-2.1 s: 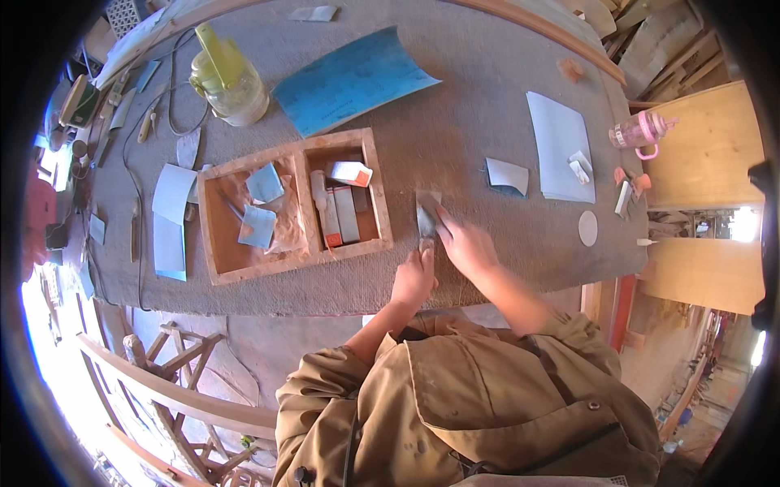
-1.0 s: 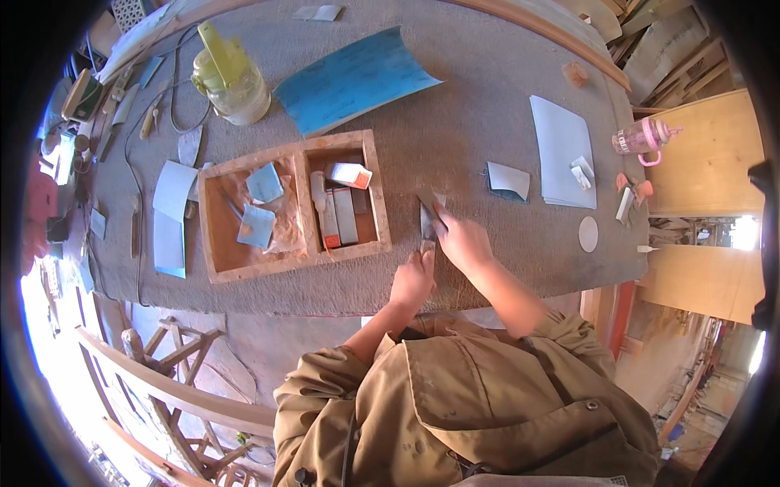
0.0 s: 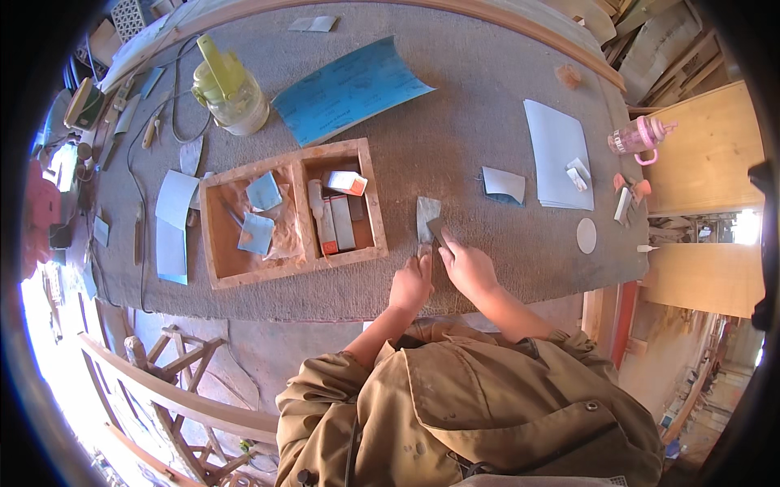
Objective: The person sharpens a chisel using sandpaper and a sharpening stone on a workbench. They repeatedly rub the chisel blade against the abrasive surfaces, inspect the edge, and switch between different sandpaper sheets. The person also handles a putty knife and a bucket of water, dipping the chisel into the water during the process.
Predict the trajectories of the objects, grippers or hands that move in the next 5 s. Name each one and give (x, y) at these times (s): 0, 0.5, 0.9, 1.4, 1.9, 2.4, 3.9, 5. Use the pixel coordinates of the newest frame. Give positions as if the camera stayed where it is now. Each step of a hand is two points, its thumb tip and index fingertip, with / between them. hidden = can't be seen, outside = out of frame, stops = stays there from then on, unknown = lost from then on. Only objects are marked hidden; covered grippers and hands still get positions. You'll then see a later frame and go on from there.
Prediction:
narrow putty knife with yellow wooden handle: (425, 236) (429, 233) (421, 247) (369, 305) (193, 274) (208, 187) (125, 285) (136, 283)
flat dark sharpening stone: (438, 233) (444, 236) (433, 239) (464, 243) (440, 231) (273, 288) (147, 272) (130, 251)
wide grey putty knife with stained handle: (190, 158) (190, 158) (190, 158) (190, 158) (190, 158) (190, 158) (121, 271) (128, 267)
left hand: (427, 256)/(421, 270) (431, 253)/(424, 265) (427, 269)/(421, 281) (373, 334)/(373, 331) (220, 285)/(217, 288) (214, 205)/(209, 204) (137, 285)/(139, 284) (145, 289)/(148, 286)
right hand: (444, 242)/(446, 223) (445, 237)/(447, 220) (435, 244)/(435, 226) (459, 256)/(462, 227) (436, 246)/(432, 243) (269, 305)/(273, 299) (150, 282)/(153, 265) (134, 265)/(132, 250)

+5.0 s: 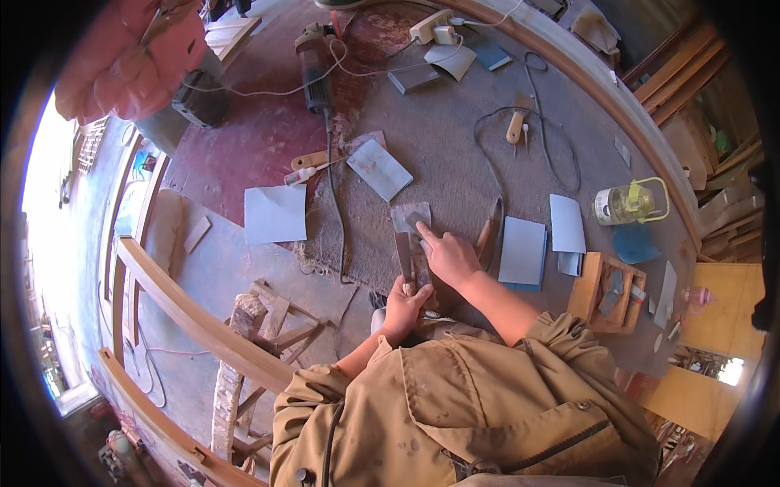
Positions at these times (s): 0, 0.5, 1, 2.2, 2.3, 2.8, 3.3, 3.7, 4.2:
narrow putty knife with yellow wooden handle: (406, 270) (364, 242) stops
flat dark sharpening stone: (420, 229) (430, 252) (414, 224) (420, 220) (418, 206) (455, 247) (451, 258) (495, 279) (431, 254)
left hand: (428, 287)/(420, 280) (378, 264)/(357, 251) (424, 285)/(403, 271) (421, 286)/(406, 274) (418, 287)/(409, 275) (417, 289)/(408, 271) (418, 289)/(410, 275) (407, 279)/(421, 273) (412, 269)/(419, 282)
right hand: (426, 251)/(423, 229) (438, 273)/(435, 244) (425, 252)/(424, 229) (424, 237)/(422, 216) (422, 232)/(420, 211) (454, 258)/(456, 239) (452, 266)/(456, 248) (480, 249)/(478, 235) (432, 264)/(431, 243)

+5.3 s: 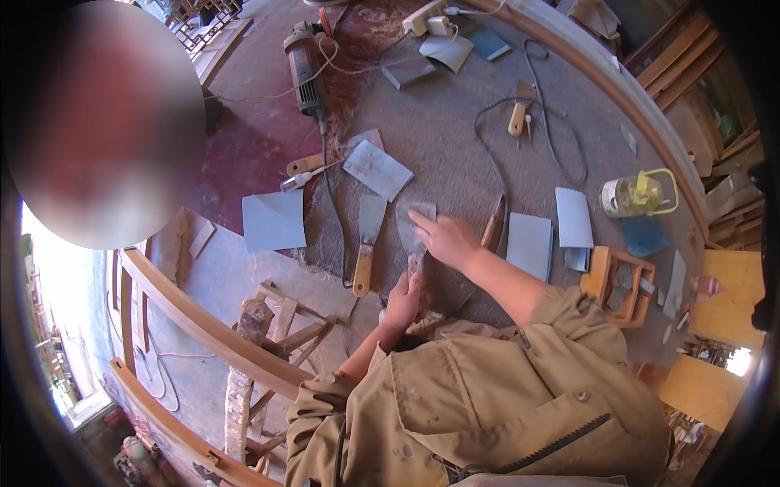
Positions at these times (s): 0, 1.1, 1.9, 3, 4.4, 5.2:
flat dark sharpening stone: (417, 219) (462, 260) (431, 217) (438, 252) (447, 249) (437, 215)
right hand: (423, 236)/(418, 219) (433, 241)/(435, 221) (436, 235)/(435, 216) (439, 255)/(439, 236) (440, 258)/(444, 241) (432, 236)/(435, 217)

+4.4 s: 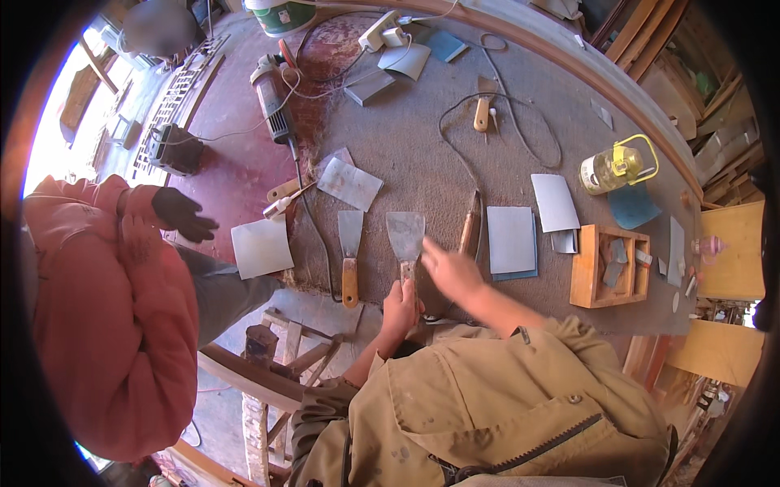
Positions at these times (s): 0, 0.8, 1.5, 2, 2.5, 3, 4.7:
flat dark sharpening stone: (429, 251) (415, 219) (421, 220) (403, 238) (460, 220) (470, 254) (456, 280)
wide grey putty knife with stained handle: (406, 258) (407, 254) (411, 258) (408, 258) (368, 247) (378, 248) (342, 239)
left hand: (409, 279)/(414, 292) (410, 278)/(414, 293) (412, 278)/(416, 291) (413, 281)/(415, 293) (371, 272)/(369, 279) (382, 279)/(378, 292) (291, 178)/(290, 178)
right hand: (423, 261)/(426, 244) (412, 240)/(414, 221) (413, 231)/(414, 213) (398, 244)/(397, 227) (452, 223)/(456, 207) (467, 269)/(468, 247) (463, 294)/(460, 276)

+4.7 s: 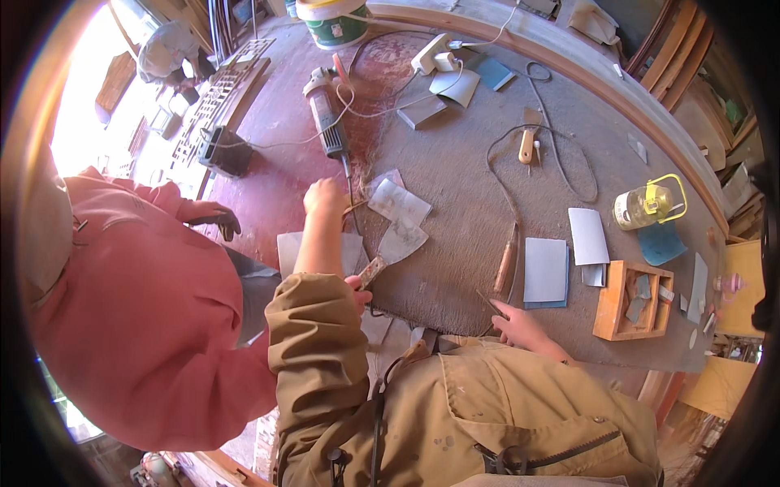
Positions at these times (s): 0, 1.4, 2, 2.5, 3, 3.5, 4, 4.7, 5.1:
flat dark sharpening stone: (491, 304) (485, 296) (465, 279) (463, 267) (464, 261) (466, 262) (474, 260) (465, 255) (468, 264)
wide putty knife with pink-stained blade: (358, 198) (308, 210) (454, 277) (452, 273) (452, 273) (451, 275) (449, 274) stops
left hand: (344, 190)/(342, 190) (329, 234)/(321, 249) (458, 303)/(456, 312) (455, 301)/(453, 312) (455, 300)/(453, 313) (453, 302)/(451, 314) (449, 289)/(453, 300) (447, 282)/(449, 295) (448, 280)/(449, 294)
right hand: (496, 318)/(495, 301) (496, 312)/(491, 296) (474, 303)/(472, 281) (471, 296)/(470, 275) (467, 282)/(465, 261) (467, 275)/(466, 258) (477, 278)/(481, 257) (473, 281)/(473, 259) (472, 276)/(471, 256)

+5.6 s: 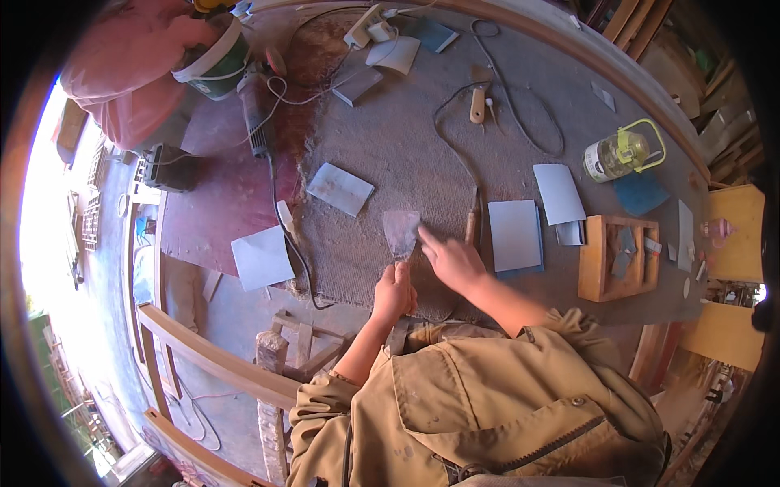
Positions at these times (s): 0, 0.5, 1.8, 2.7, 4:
flat dark sharpening stone: (423, 233) (416, 223) (428, 225) (405, 225) (406, 224)
right hand: (426, 248)/(424, 230) (421, 242)/(418, 222) (437, 250)/(434, 229) (414, 250)/(410, 231) (406, 236)/(404, 219)

